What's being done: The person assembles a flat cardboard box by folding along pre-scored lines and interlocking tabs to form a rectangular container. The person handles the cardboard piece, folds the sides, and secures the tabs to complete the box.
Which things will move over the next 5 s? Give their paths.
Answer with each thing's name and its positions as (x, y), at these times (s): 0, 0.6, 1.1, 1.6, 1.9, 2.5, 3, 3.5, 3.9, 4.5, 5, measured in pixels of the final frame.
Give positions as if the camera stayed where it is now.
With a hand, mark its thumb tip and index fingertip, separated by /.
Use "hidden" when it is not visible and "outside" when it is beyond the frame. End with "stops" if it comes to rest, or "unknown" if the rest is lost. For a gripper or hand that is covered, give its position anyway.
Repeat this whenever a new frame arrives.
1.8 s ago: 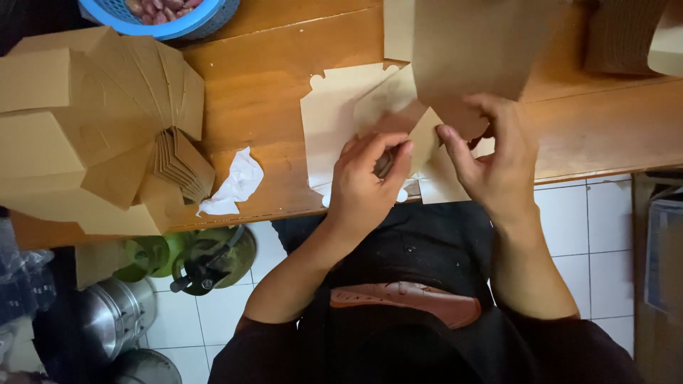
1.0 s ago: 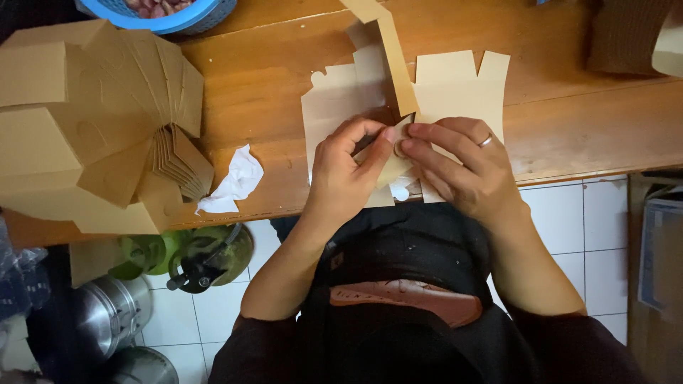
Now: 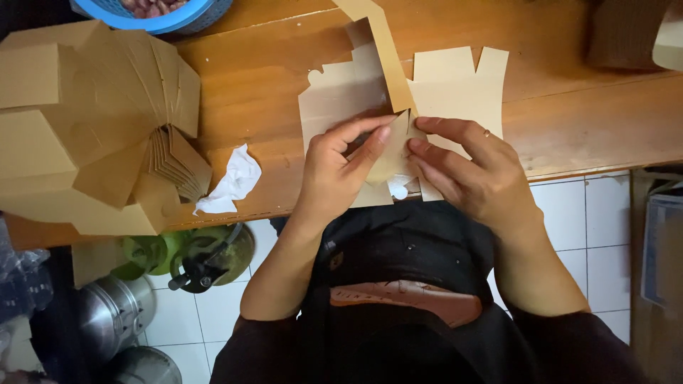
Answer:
brown cardboard box: (382, 101) (379, 99) (390, 97) (377, 107) (369, 107) (365, 110) (356, 126) (357, 135) (357, 142) (354, 149) (352, 156)
left hand: (390, 129)/(396, 113) (400, 149)/(403, 126) (425, 151)/(435, 144) (396, 131)/(389, 141) (417, 137)/(406, 149) (413, 147)/(409, 145) (406, 153)/(401, 148) (410, 154)/(404, 136) (415, 150)/(409, 136) (411, 159)/(400, 135) (422, 161)/(408, 131)
right hand: (413, 151)/(411, 146) (406, 157)/(419, 140) (468, 106)/(464, 104) (432, 133)/(443, 128) (422, 149)/(429, 146) (429, 141)/(430, 139) (423, 146)/(426, 144) (424, 147)/(424, 147) (428, 145)/(435, 138) (429, 149)/(434, 142) (427, 158)/(431, 156)

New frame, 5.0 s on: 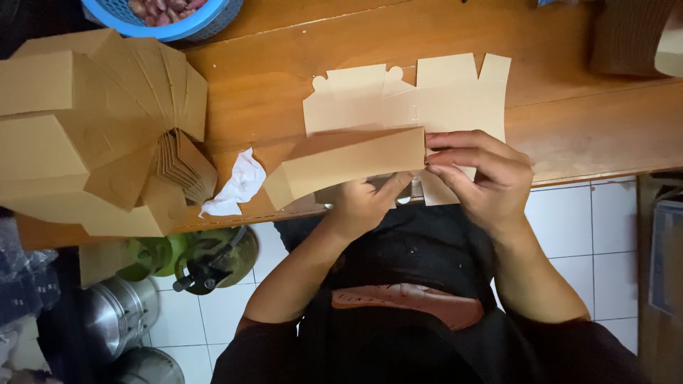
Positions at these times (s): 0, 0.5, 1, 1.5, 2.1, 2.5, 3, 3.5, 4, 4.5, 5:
brown cardboard box: (354, 160) (404, 159) (430, 132) (405, 129) (406, 121) (420, 106) (418, 108) (421, 105) (422, 111) (423, 109) (421, 114)
left hand: (424, 166)/(410, 136) (417, 179)/(417, 149) (376, 174)/(358, 180) (352, 164)/(321, 146) (368, 165)/(353, 153) (386, 169)/(376, 159) (379, 161)/(376, 159) (381, 161)/(376, 159) (378, 161)/(381, 161) (381, 166)/(377, 164) (393, 170)/(346, 130)
right hand: (429, 163)/(433, 160) (468, 118)/(478, 141) (522, 92)/(527, 120) (444, 150)/(497, 100) (403, 148)/(407, 146) (401, 144)/(410, 140) (393, 161)/(403, 156) (397, 163)/(405, 155) (400, 164)/(408, 154) (409, 162)/(414, 153) (387, 165)/(394, 158)

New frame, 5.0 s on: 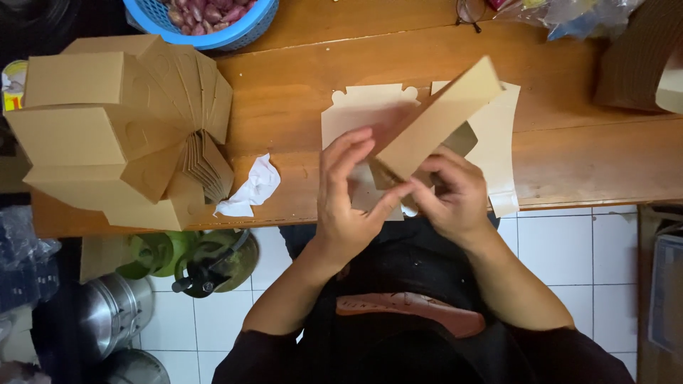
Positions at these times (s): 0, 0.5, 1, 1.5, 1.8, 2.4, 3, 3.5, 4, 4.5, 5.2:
brown cardboard box: (438, 130) (436, 159) (428, 159) (408, 180) (410, 173) (409, 183) (407, 184) (406, 188) (403, 186) (403, 186) (398, 178)
left hand: (410, 180)/(370, 140) (401, 180)/(394, 161) (384, 163)/(378, 131) (353, 147)/(354, 124) (362, 147)/(354, 121) (360, 149)/(361, 129) (351, 153)/(353, 127) (369, 163)/(372, 132) (364, 165)/(361, 136) (373, 155)/(375, 118) (367, 151)/(349, 132)
right hand: (402, 177)/(408, 170) (393, 189)/(406, 186) (396, 157)/(392, 165) (452, 142)/(457, 109) (459, 131)/(459, 111) (446, 142)/(453, 146) (441, 148)/(442, 121) (422, 158)/(418, 128) (423, 159)/(427, 124) (419, 139)/(414, 121) (437, 144)/(456, 101)

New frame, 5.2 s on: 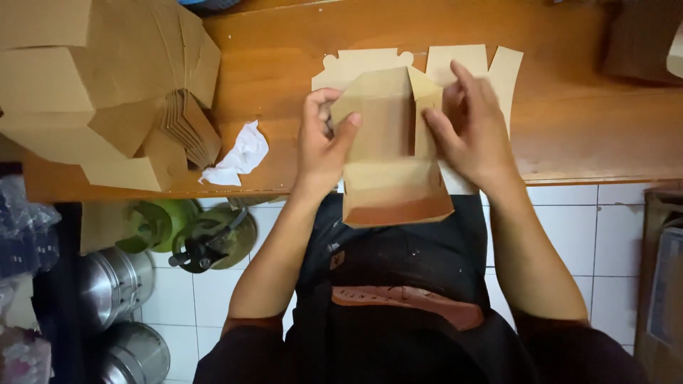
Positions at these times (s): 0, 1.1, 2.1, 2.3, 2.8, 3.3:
brown cardboard box: (391, 151) (571, 58) (592, 46) stops
left hand: (355, 117)/(338, 98) (513, 65)/(494, 18) (345, 130)/(342, 105) (331, 135)/(314, 111) (299, 136)/(284, 118) (329, 137)/(316, 115)
right hand: (429, 111)/(451, 64) (591, 113)/(582, 133) (581, 125)/(585, 128) (501, 131)/(516, 109) (460, 117)/(461, 110) (461, 110)/(459, 102)

